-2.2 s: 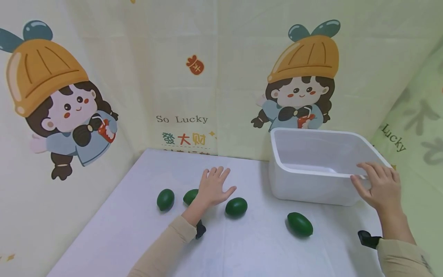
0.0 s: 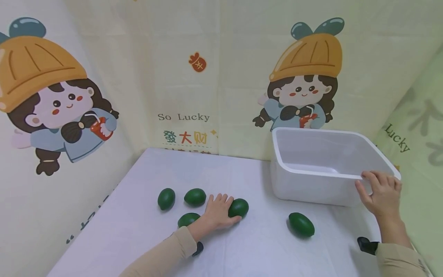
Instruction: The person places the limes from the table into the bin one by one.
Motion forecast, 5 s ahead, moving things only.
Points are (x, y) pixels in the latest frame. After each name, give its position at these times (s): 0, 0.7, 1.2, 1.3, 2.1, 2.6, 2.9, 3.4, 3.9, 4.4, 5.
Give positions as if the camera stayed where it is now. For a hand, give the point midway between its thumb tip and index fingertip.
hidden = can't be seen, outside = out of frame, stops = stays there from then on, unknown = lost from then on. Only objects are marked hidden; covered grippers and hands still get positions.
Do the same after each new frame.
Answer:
green lime: (238, 208) (239, 208) (240, 208) (240, 208) (245, 194) (249, 178) (251, 171) (263, 162) (272, 152) (283, 146) (296, 145)
left hand: (236, 211) (237, 212) (238, 212) (238, 211) (243, 198) (247, 183) (251, 177) (262, 167) (271, 156) (283, 149) (296, 149)

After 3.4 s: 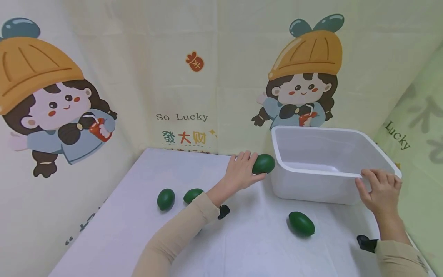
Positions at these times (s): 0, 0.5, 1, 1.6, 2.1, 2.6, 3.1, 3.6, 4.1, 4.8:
green lime: (263, 164) (272, 154) (283, 148) (297, 148) (300, 149) (302, 155) (323, 177) (323, 177) (323, 177) hidden
left hand: (262, 167) (271, 156) (283, 148) (296, 149) (299, 149) (300, 152) (298, 151) (286, 150) (279, 167) (283, 196)

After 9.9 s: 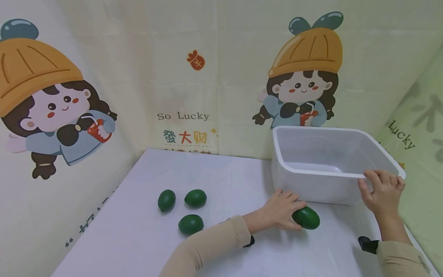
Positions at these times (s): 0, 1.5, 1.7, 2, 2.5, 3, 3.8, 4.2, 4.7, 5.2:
green lime: (306, 218) (306, 194) (306, 190) (307, 184) (305, 169) (303, 162) (303, 156) stops
left hand: (306, 220) (305, 196) (306, 192) (306, 186) (305, 170) (303, 164) (304, 157) (303, 155) stops

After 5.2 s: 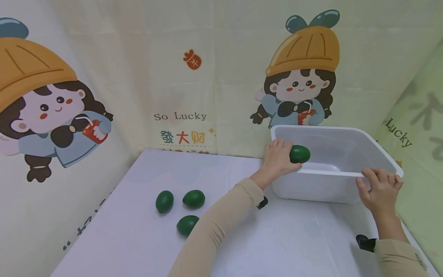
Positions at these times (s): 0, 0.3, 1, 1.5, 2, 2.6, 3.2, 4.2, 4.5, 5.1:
green lime: (298, 155) (297, 157) (293, 162) hidden hidden hidden hidden hidden hidden hidden
left hand: (298, 155) (297, 153) (290, 153) (287, 155) (279, 159) (264, 161) (243, 171) (215, 189) (207, 192) (198, 201)

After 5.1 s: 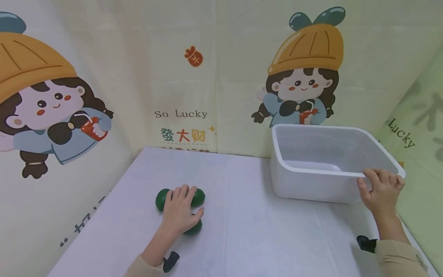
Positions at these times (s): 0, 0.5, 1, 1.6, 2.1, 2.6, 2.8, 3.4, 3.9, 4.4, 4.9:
left hand: (198, 200) (191, 208) (186, 217) (184, 225) (184, 226) (184, 227) (185, 227) (186, 227) (186, 228) (187, 226) (189, 221)

